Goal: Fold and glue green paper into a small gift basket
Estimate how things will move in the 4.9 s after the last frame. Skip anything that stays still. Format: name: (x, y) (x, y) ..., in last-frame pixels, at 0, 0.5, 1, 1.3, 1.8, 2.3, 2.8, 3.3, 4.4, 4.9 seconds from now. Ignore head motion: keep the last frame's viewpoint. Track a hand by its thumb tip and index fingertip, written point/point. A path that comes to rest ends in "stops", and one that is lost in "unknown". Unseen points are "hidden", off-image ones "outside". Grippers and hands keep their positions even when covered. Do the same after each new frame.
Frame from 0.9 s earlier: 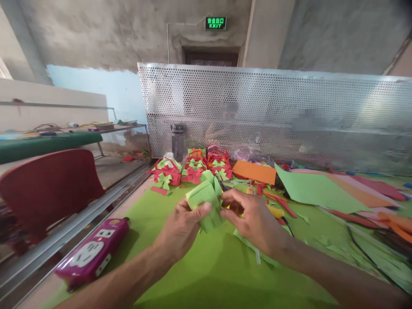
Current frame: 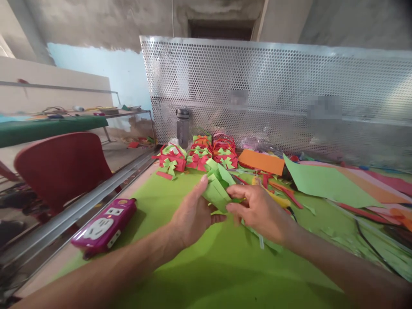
green paper basket: (219, 189) (220, 196) (218, 197) (217, 198) (216, 194) (214, 190) (215, 191) (225, 177) (219, 179) (224, 186)
right hand: (227, 206)/(220, 206) (220, 207)/(212, 205) (218, 211)/(211, 204) (218, 210)/(210, 207) (222, 207)/(212, 204) (227, 206)/(214, 205) (225, 210)/(216, 212) (230, 193)/(222, 201) (241, 179)/(240, 157) (243, 183)/(231, 163)

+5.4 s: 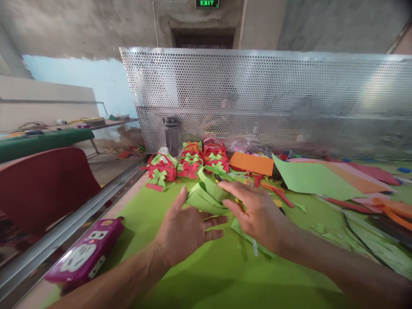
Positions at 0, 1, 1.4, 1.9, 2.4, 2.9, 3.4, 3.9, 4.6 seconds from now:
green paper basket: (208, 195) (214, 204) (215, 208) (210, 201) stops
left hand: (189, 188)/(220, 202) (223, 231)/(198, 179) (222, 234)/(201, 181) (214, 223)/(199, 176) (215, 224)/(199, 178) (215, 225)/(200, 181) (214, 226)/(201, 186) stops
right hand: (226, 200)/(214, 185) (221, 189)/(218, 186) (219, 194)/(216, 188) (231, 211)/(210, 184) (225, 204)/(212, 187) (223, 204)/(214, 190) (224, 206)/(213, 195) (222, 206)/(214, 193) (221, 206)/(213, 192)

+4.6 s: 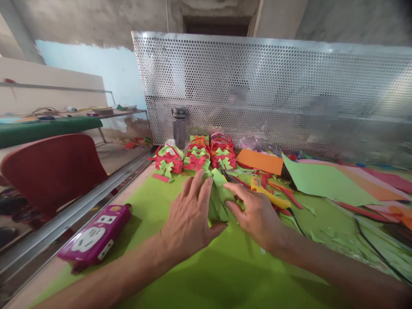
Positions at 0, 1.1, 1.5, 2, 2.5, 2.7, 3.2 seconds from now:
left hand: (220, 221)/(211, 179) (193, 171)/(223, 187) (202, 178)/(231, 191) (198, 181)/(231, 187) (204, 183)/(233, 195) (210, 184)/(228, 196) (214, 190)/(221, 194)
right hand: (229, 201)/(222, 186) (229, 195)/(227, 190) (229, 197)/(226, 192) (217, 209)/(223, 178) (230, 200)/(221, 182) (232, 203)/(218, 186) (223, 209)/(216, 193)

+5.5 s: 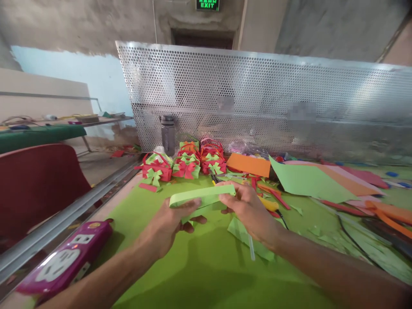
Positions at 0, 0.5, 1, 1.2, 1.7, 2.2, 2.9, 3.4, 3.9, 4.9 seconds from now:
green paper basket: (202, 203) (199, 192) (200, 194) (201, 195) (197, 195) (198, 197) (197, 198) (191, 203) (186, 200) (192, 203)
left hand: (205, 200)/(203, 201) (191, 188)/(197, 188) (193, 193)/(199, 189) (196, 195)/(201, 187) (196, 193)/(198, 189) (198, 196)/(203, 193) (194, 194)/(196, 186) (195, 197)/(195, 184) (191, 194)/(193, 185) (194, 191)/(195, 197)
right hand: (221, 194)/(214, 190) (229, 184)/(222, 180) (230, 192)/(225, 192) (227, 191)/(224, 194) (223, 197)/(223, 207) (222, 199)/(223, 205) (223, 207)/(220, 213) (215, 216)/(217, 225) (210, 213)/(210, 217) (208, 214)/(208, 209)

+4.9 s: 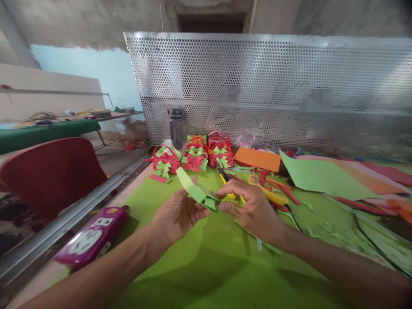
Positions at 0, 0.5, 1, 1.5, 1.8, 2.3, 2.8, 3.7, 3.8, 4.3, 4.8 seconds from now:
green paper basket: (200, 193) (201, 194) (200, 192) (201, 193) (201, 193) (202, 193) (218, 168) (215, 173) (215, 173) (210, 167) (211, 169)
right hand: (215, 204)/(215, 199) (216, 206)/(217, 200) (216, 210)/(214, 198) (215, 210)/(213, 199) (214, 208)/(214, 201) (212, 207)/(213, 201) (234, 179)/(231, 175) (227, 184)/(225, 181) (227, 184)/(225, 182) (232, 180)/(226, 175) (228, 185)/(225, 174)

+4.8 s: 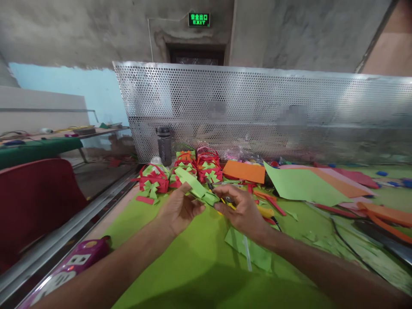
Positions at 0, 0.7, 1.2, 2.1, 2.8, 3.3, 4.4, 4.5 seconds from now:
green paper basket: (199, 189) (199, 190) (200, 192) (200, 192) (198, 189) (205, 179) (208, 199) (208, 200)
left hand: (194, 184)/(197, 185) (197, 188)/(200, 188) (199, 188)/(202, 188) (199, 188)/(202, 188) (197, 186)/(200, 186) (198, 182)/(203, 186) (201, 210)/(198, 195) (201, 210)/(198, 194)
right hand: (216, 205)/(213, 194) (215, 203)/(211, 198) (214, 202)/(213, 197) (220, 200)/(213, 193) (216, 202)/(218, 206) (229, 186)/(232, 190) (220, 199)/(220, 200) (219, 199)/(219, 201)

